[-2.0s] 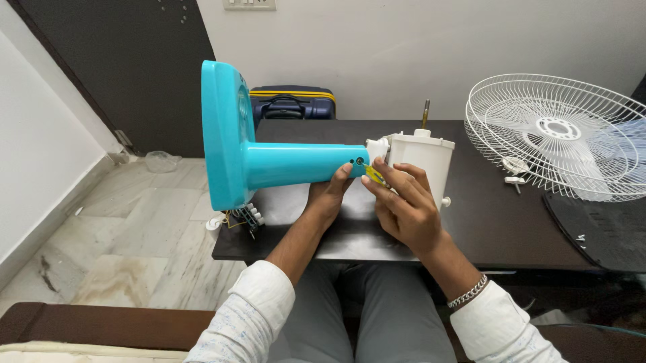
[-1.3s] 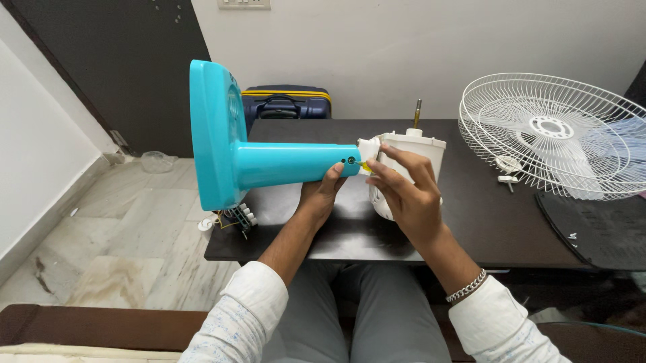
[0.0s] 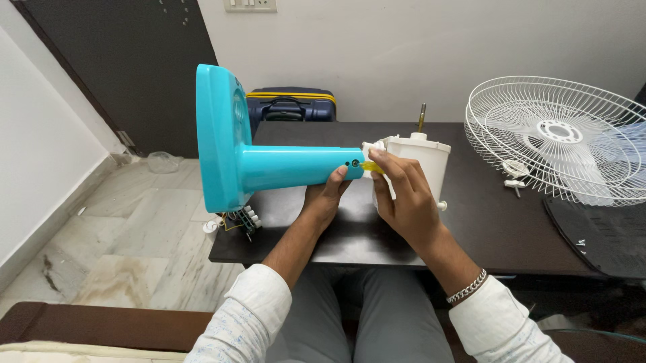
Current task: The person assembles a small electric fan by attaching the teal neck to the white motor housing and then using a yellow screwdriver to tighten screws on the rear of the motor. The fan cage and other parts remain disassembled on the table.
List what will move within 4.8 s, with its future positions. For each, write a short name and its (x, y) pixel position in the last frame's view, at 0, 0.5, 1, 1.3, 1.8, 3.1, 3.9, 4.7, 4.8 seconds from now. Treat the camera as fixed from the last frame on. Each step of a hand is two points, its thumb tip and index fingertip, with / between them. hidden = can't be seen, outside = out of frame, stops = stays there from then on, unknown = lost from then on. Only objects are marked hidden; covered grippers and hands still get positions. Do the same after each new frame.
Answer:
white fan motor housing: (414, 175) (415, 176) (415, 177) (413, 180) (411, 185) (411, 179) (410, 179) (396, 185) (395, 185)
yellow screwdriver: (370, 167) (371, 166) (372, 165) (370, 159) (367, 148) (365, 153) (363, 151) hidden hidden
left hand: (345, 165)/(347, 162) (345, 165)/(345, 159) (346, 167)/(346, 161) (343, 168)/(342, 156) (344, 168)/(341, 157) (341, 165)/(340, 156) (341, 164)/(341, 158) (332, 161)/(333, 164) (330, 160)/(334, 165)
right hand: (372, 177)/(375, 156) (374, 172)/(371, 148) (379, 171)/(374, 150) (358, 166)/(359, 142) (352, 156)/(347, 131) (357, 163)/(357, 132) (366, 158)/(354, 126) (366, 158)/(360, 149) (364, 160)/(357, 152)

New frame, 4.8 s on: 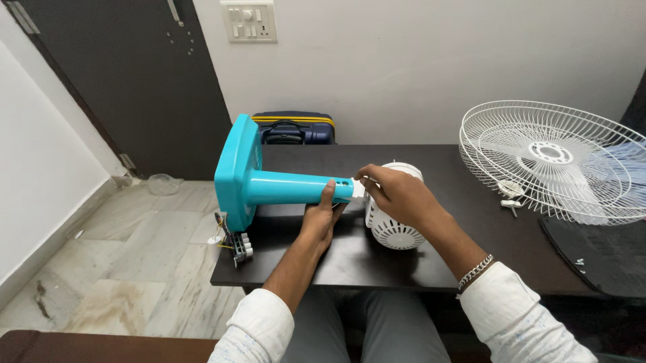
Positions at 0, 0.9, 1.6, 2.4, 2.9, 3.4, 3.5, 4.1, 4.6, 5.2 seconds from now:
teal fan base with neck: (257, 183) (263, 187) (263, 187) (268, 187) (277, 183) (281, 181) (282, 180) (284, 179) (287, 176) (294, 172)
white fan motor housing: (396, 207) (401, 207) (427, 196) stops
yellow screwdriver: hidden hidden (400, 187) (371, 179) (383, 183) (395, 182) (395, 185) (380, 178) (391, 165) (460, 216)
small metal bolt: hidden hidden hidden hidden hidden (371, 188) (371, 187) (372, 181) (372, 176) (420, 213)
white cylindrical capacitor with wires: (214, 240) (217, 241) (217, 241) (222, 240) (217, 242) (218, 241) (218, 239) (220, 238) (220, 237) (226, 234)
left hand: (332, 182)/(336, 186) (360, 236)/(365, 229) (372, 201)/(354, 178) (326, 194)/(335, 198) (339, 186)/(340, 195) (353, 187)/(350, 192) (352, 189)/(351, 190) (357, 183)/(352, 185) (357, 181)/(361, 188) (414, 216)/(418, 209)
right hand: (365, 182)/(359, 175) (374, 209)/(362, 197) (376, 194)/(371, 193) (363, 183)/(367, 174) (376, 189)/(381, 183) (380, 188)/(380, 178) (378, 192)/(376, 178) (373, 184)/(374, 180) (379, 173)/(381, 165) (427, 219)/(427, 212)

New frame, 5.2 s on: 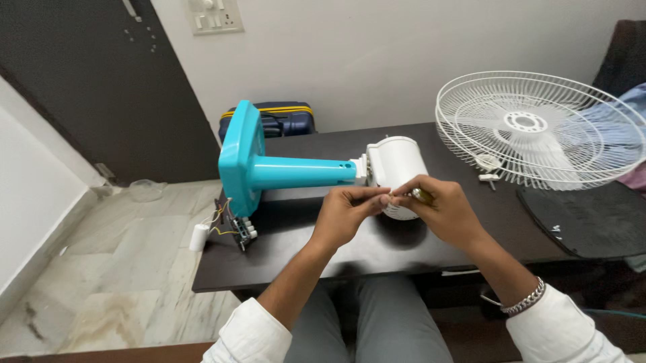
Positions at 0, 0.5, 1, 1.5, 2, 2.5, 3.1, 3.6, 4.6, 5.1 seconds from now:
yellow screwdriver: (422, 196) (459, 203) (451, 187) (450, 194) (448, 204) stops
small metal bolt: (391, 196) hidden hidden hidden hidden (310, 205) (308, 219) stops
left hand: (385, 199)/(389, 191) (397, 219)/(394, 210) (365, 228)/(365, 221) (359, 224)/(361, 216) (350, 218)/(349, 202) (304, 221)/(305, 211) (303, 224)/(304, 222) (301, 226)/(307, 218) (298, 224)/(298, 217) (298, 226)/(298, 218)
right hand: (397, 201)/(398, 194) (447, 207)/(442, 194) (445, 187)/(449, 185) (441, 185)/(453, 183) (459, 163)/(456, 165) (312, 214)/(303, 202) (312, 225)/(308, 211) (312, 227)/(308, 216) stops

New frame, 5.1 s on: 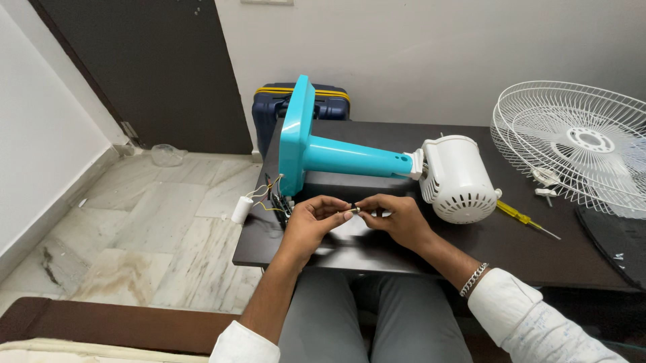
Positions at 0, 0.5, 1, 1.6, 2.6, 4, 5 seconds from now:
small metal bolt: (355, 210) (357, 211) (356, 207) (358, 210) (357, 206) (356, 205) (391, 219)
left hand: (348, 214)/(347, 207) (350, 216)/(348, 209) (351, 216)/(349, 209) (350, 214)/(349, 208) (349, 217)/(346, 211) (350, 214)/(342, 202) (378, 230)/(374, 209)
right hand: (363, 216)/(360, 205) (362, 214)/(361, 209) (361, 212)/(360, 204) (358, 221)/(359, 213) (361, 229)/(363, 209) (359, 232)/(362, 206) (396, 231)/(397, 225)

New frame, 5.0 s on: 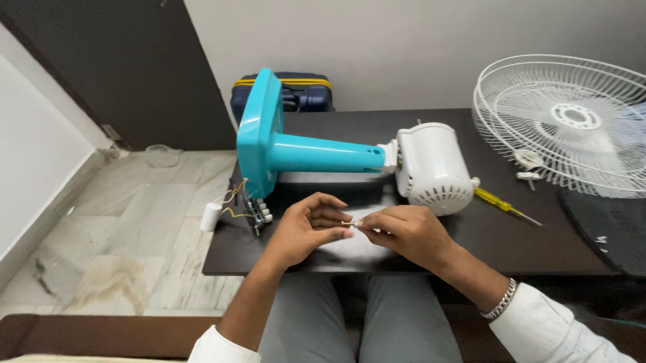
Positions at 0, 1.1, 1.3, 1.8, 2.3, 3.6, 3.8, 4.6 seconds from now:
teal fan base with neck: (283, 144) (283, 144) (283, 144) (283, 144) (276, 150) (305, 123) (310, 120) (316, 122)
white fan motor housing: (434, 167) (434, 167) (434, 167) (434, 167) (434, 167) (441, 178) stops
yellow screwdriver: (504, 206) (504, 206) (504, 206) (504, 206) (498, 173) (465, 167) (467, 171) (466, 176)
small metal bolt: (352, 224) (533, 194) (531, 190) hidden hidden (541, 189) stops
white cylindrical capacitor with wires: (211, 217) (211, 217) (211, 217) (211, 217) (211, 217) (234, 156) (237, 151) (240, 150)
left hand: (346, 233)/(342, 209) (395, 171)/(395, 163) (393, 175)/(395, 167) (369, 175)/(369, 168) (342, 182)/(337, 171) (322, 180)/(356, 156) (329, 177)/(363, 155) (245, 174)/(233, 143)
right hand: (365, 232)/(365, 226) (531, 202)/(536, 197) (529, 196)/(532, 192) (481, 201)/(488, 185) (489, 175)/(492, 171) (439, 202)/(453, 148) (439, 206)/(451, 147) (440, 208)/(452, 150)

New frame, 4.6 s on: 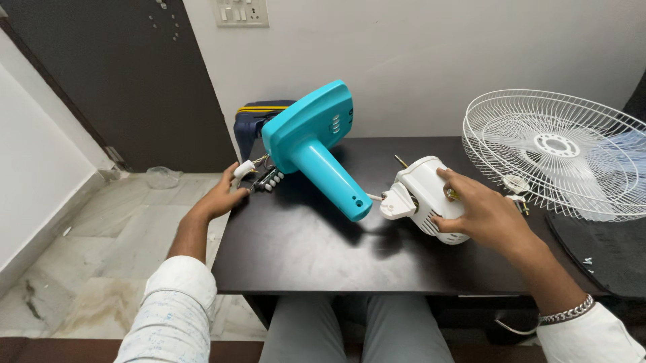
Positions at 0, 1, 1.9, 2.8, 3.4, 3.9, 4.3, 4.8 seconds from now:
teal fan base with neck: (313, 143) (313, 143) (314, 146) (311, 141) (312, 139) (314, 131) (312, 131) (303, 133)
white fan motor housing: (434, 198) (432, 198) (424, 198) (424, 203) (421, 212) (416, 217) stops
yellow screwdriver: (451, 193) (449, 196) (451, 201) (467, 204) (473, 172) (465, 189) (471, 198) (466, 192)
white cylindrical capacitor with wires: (243, 169) (267, 141) (248, 161) stops
left hand: (248, 192)/(236, 162) (273, 144)/(263, 131) (326, 184)/(317, 163) (379, 224)/(381, 188) (330, 166)/(285, 154) (333, 168)/(290, 153) (344, 193)/(351, 158) (324, 198)/(347, 165)
right hand: (433, 224)/(442, 169) (433, 222)/(440, 169) (419, 226)/(440, 174) (420, 220)/(461, 193) (442, 175)/(454, 158) (433, 194)/(454, 179) (433, 195)/(461, 184) (427, 200)/(452, 181)

